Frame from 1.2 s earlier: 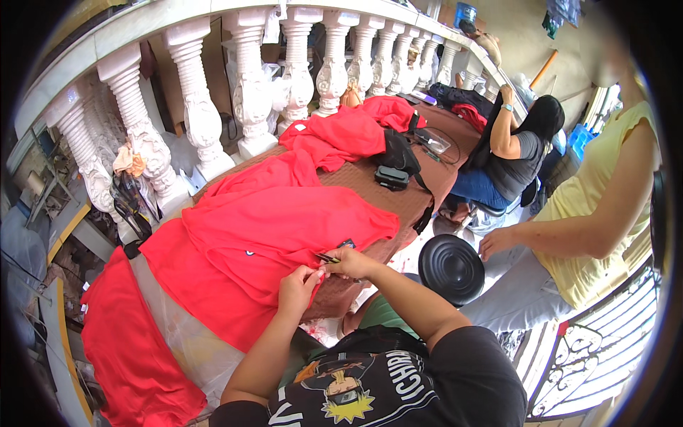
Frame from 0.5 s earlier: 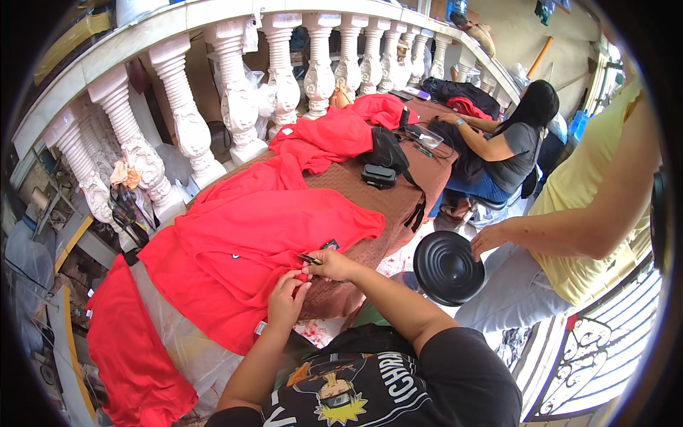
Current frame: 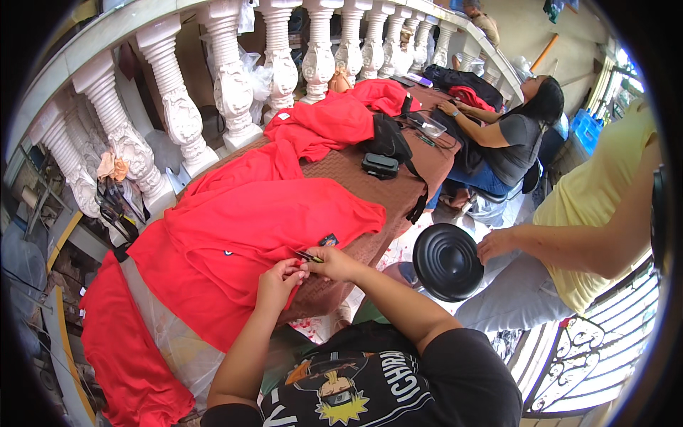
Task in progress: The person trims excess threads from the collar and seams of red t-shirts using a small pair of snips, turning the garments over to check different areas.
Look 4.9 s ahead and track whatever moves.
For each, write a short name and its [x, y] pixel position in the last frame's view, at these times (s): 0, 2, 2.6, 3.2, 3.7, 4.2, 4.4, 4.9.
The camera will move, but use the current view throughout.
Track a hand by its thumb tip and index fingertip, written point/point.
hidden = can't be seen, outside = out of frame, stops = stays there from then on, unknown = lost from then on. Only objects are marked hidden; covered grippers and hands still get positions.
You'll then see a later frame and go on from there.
red sweatshirt with logo patch: [269, 231] [250, 251] [249, 251] [247, 251] stops
small yellow-handled thread snips: [309, 256] [320, 265] [322, 263] [338, 259] [321, 270] stops
left hand: [300, 272]/[297, 260] [297, 267]/[299, 268] [299, 267]/[297, 265] [275, 298]/[276, 301] [293, 283]/[291, 267] [291, 277]/[291, 274] [290, 276]/[289, 271] [293, 279]/[295, 272]
right hand: [303, 266]/[304, 267] [315, 274]/[311, 268] [314, 274]/[313, 267] [327, 272]/[318, 256] [308, 279]/[303, 273] [305, 280]/[302, 278] stops

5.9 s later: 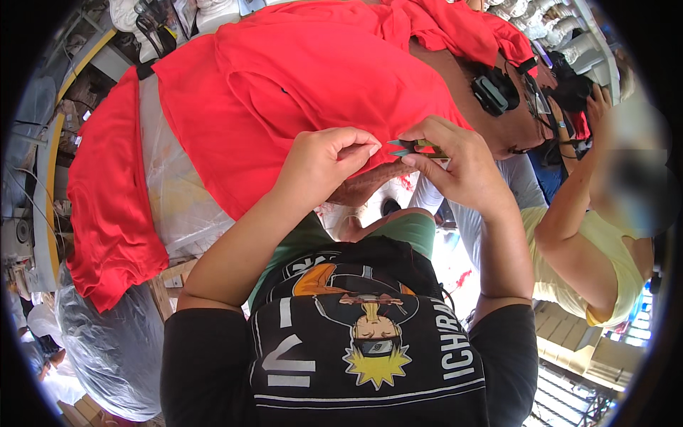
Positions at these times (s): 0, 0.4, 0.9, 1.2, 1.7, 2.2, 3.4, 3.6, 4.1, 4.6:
red sweatshirt with logo patch: [320, 83] [323, 87] [328, 89] [323, 97] [316, 98] [308, 79] [343, 88] [349, 85] [347, 83] [354, 75]
small yellow-handled thread snips: [416, 147] [399, 152] [531, 128] [477, 147] [441, 139] [405, 132] [377, 150] [363, 148] [363, 152] [337, 148]
left hand: [368, 149]/[372, 142] [371, 150]/[375, 144] [374, 177]/[368, 190] [363, 210]/[367, 189] [342, 193]/[357, 175] [337, 143]/[344, 131] [332, 143]/[337, 140] [330, 139]/[336, 136] [331, 148]/[333, 143] [316, 146]/[324, 140]
right hand: [408, 160]/[411, 141] [402, 161]/[409, 149] [516, 138]/[512, 123] [465, 162]/[463, 143] [503, 388]/[490, 387] [378, 144]/[375, 139] [358, 150]/[365, 131] [354, 157]/[357, 138] [355, 159]/[358, 144] [335, 161]/[344, 143]

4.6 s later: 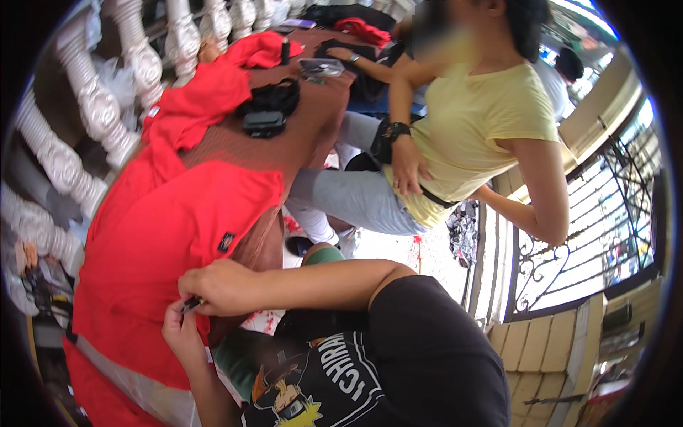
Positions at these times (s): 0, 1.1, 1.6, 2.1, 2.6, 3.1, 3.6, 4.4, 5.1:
red sweatshirt with logo patch: [160, 240] [155, 258] [134, 289] [143, 290] [151, 294] [134, 286] [135, 287] [138, 288] [156, 266]
small yellow-handled thread snips: [192, 303] [195, 306] [193, 284] [198, 283] [185, 246] [199, 254] [196, 283] [203, 194] [206, 250]
left hand: [188, 306]/[189, 298] [193, 307]/[192, 301] [174, 311]/[180, 303] [198, 343]/[200, 346] [249, 327]/[238, 318] [194, 306]/[190, 299] [202, 305]/[193, 297] [119, 389]/[107, 369] [138, 278]/[131, 252]
right hand: [200, 311]/[192, 295] [205, 307]/[194, 295] [198, 293]/[183, 281] [203, 286]/[193, 279] [189, 245]/[173, 232] [206, 262]/[189, 256] [204, 286]/[189, 279] [197, 209]/[189, 191] [215, 251]/[206, 230]

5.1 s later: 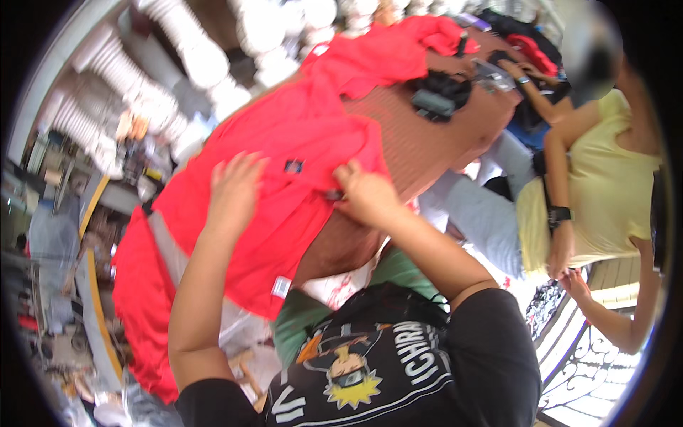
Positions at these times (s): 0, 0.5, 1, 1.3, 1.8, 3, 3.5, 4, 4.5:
red sweatshirt with logo patch: [280, 187] [259, 181] [210, 162] [229, 159] [245, 165] [239, 174] [239, 175] [183, 150] [178, 184]
small yellow-handled thread snips: [336, 195] [389, 107] outside outside outside outside outside outside [422, 15]
left hand: [256, 190]/[262, 164] [110, 178]/[115, 164] [34, 252]/[33, 199] unknown
right hand: [344, 201]/[345, 178] [374, 111]/[382, 92] outside/[355, 10] outside outside/[421, 14] outside/[389, 8] outside outside [390, 5]/outside

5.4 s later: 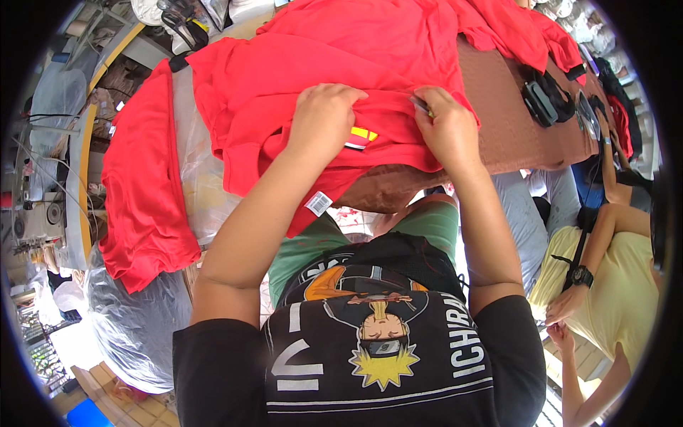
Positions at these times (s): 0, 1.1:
small yellow-handled thread snips: [423, 106] [440, 140]
left hand: [352, 110]/[360, 93] [368, 133]/[379, 117]
right hand: [417, 110]/[417, 95] [400, 145]/[402, 124]

